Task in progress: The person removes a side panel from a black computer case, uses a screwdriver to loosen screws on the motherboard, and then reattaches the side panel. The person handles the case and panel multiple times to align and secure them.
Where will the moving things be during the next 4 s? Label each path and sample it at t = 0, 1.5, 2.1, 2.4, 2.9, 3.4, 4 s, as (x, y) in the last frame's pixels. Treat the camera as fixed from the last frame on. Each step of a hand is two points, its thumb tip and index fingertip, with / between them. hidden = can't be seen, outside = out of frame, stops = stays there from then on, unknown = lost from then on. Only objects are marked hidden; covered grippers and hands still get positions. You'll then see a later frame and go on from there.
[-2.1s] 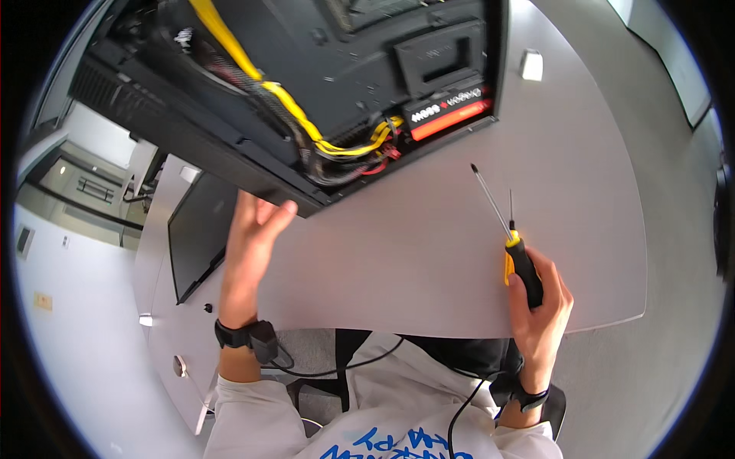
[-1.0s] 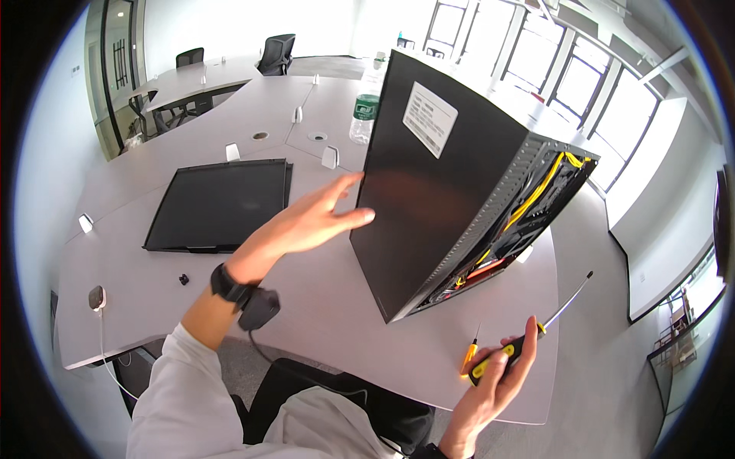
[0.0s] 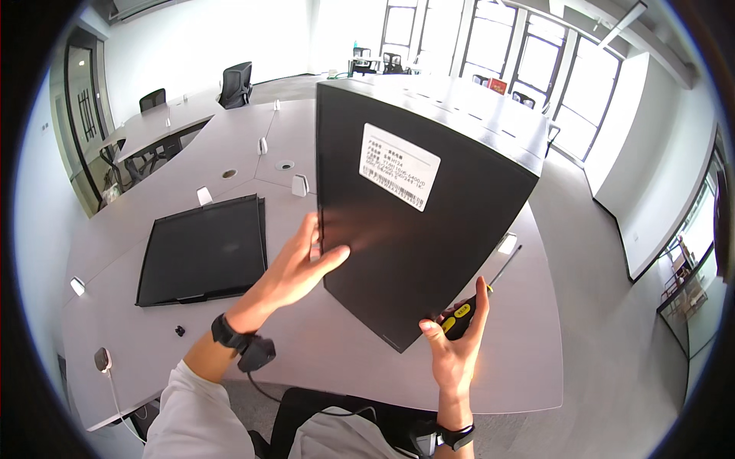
black computer case: (423, 201) (478, 197) (473, 199) (441, 202) (418, 200) (407, 192) (391, 187)
large black and yellow screwdriver: (463, 312) (509, 303) (519, 306) (522, 297) (506, 329) (487, 350) (487, 348)
left hand: (346, 251)/(340, 218) (382, 170)/(361, 160) (353, 188)/(340, 182) (323, 216)/(314, 199) (301, 258)/(290, 240) (310, 281)/(298, 251) (326, 294)/(302, 259)
right hand: (416, 321)/(479, 283) (468, 299)/(516, 281) (501, 294)/(518, 284) (502, 292)/(515, 285) (489, 332)/(510, 305) (471, 350)/(490, 329) (469, 352)/(486, 329)

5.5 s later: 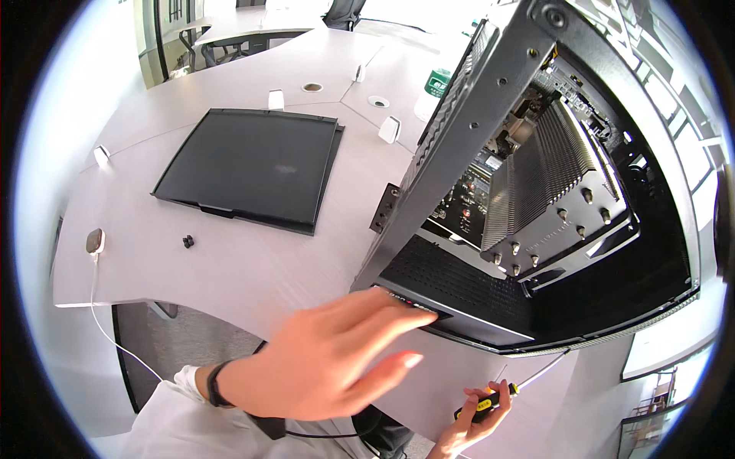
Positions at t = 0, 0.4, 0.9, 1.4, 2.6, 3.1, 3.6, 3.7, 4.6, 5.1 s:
left hand: (401, 351)/(419, 312) (515, 267)/(502, 188) (485, 136)/(487, 139) (475, 125)/(489, 118) (526, 77)/(531, 89) (526, 108)/(526, 80) (514, 143)/(529, 91) (519, 145)/(532, 91) (512, 128)/(521, 102) (467, 114)/(475, 101)
right hand: (476, 396)/(503, 382) (475, 398)/(502, 383) (474, 398)/(502, 381) (475, 397)/(501, 381) (475, 397)/(499, 382) (474, 397)/(499, 382) (474, 397)/(498, 382) (474, 398)/(498, 382) (463, 401)/(486, 383) (462, 403)/(484, 384)

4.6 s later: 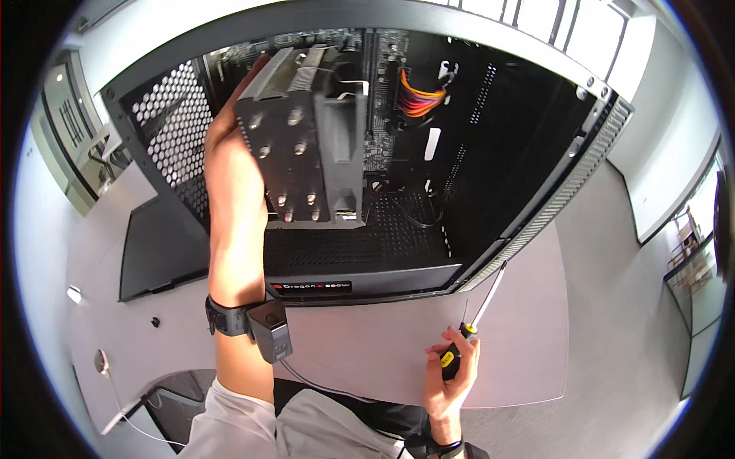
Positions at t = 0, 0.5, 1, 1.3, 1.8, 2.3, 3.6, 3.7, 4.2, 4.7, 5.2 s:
large black and yellow screwdriver: (455, 353) (454, 354) (452, 356) (451, 358) (455, 357) (462, 354) (467, 347) stops
left hand: (264, 102)/(276, 71) (245, 114)/(257, 96) (226, 110)/(240, 92) (215, 167)/(234, 137) (212, 291)/(196, 253) (256, 274)/(239, 250) (265, 273)/(247, 250) (265, 273)/(245, 249) (279, 300)/(246, 268) (277, 303)/(241, 267) (278, 305)/(258, 276)
right hand: (437, 358)/(447, 332) (436, 360)/(446, 333) (437, 359)/(445, 332) (436, 361)/(445, 332) (439, 363)/(448, 333) (445, 359)/(456, 331) (452, 352)/(466, 324) (454, 352)/(469, 324) stops

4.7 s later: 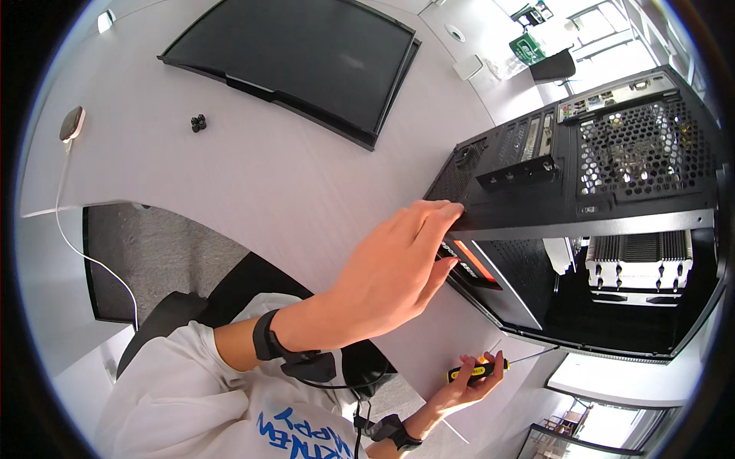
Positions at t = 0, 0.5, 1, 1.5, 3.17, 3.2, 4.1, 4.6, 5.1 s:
black computer case: (580, 218) (580, 218) (580, 218) (580, 218) (508, 246) (508, 245) (515, 228) (517, 228) (521, 219)
large black and yellow screwdriver: (482, 369) (482, 369) (481, 369) (478, 368) (468, 359) (468, 359) (462, 359) (460, 358) (474, 403)
left hand: (444, 259)/(460, 205) (427, 251)/(438, 211) (426, 233)/(437, 205) (418, 229)/(428, 211) (411, 206)/(404, 182) (412, 207)/(404, 184) (405, 203)/(388, 188) (407, 209)/(391, 191) (421, 201)/(406, 185)
right hand: (473, 361)/(500, 353) (473, 360)/(498, 352) (469, 361)/(493, 351) (465, 361)/(487, 350) (438, 360)/(454, 349) (438, 360)/(454, 349) (433, 362)/(449, 350) (429, 362)/(447, 348) (452, 401)/(473, 386)

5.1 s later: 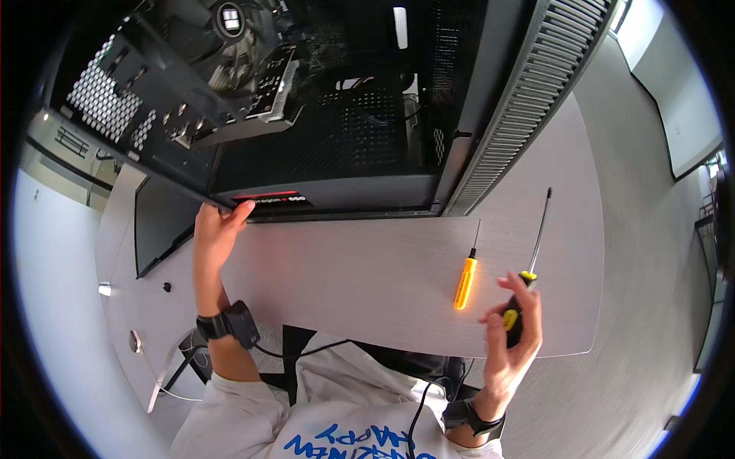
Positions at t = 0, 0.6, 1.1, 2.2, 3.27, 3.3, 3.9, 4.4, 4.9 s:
black computer case: (327, 103) (295, 106) (273, 111) stops
large black and yellow screwdriver: (516, 310) (525, 287) (518, 290) (516, 303) stops
small orange-yellow screwdriver: (466, 280) (466, 280) (466, 280) (350, 220) hidden hidden hidden hidden hidden
left hand: (250, 200)/(240, 203) (247, 197)/(238, 190) (251, 233)/(236, 201) (262, 243)/(251, 213) unknown
right hand: (492, 325)/(503, 284) (517, 312)/(535, 249) (507, 300)/(534, 251) (378, 211)/(334, 179) unknown

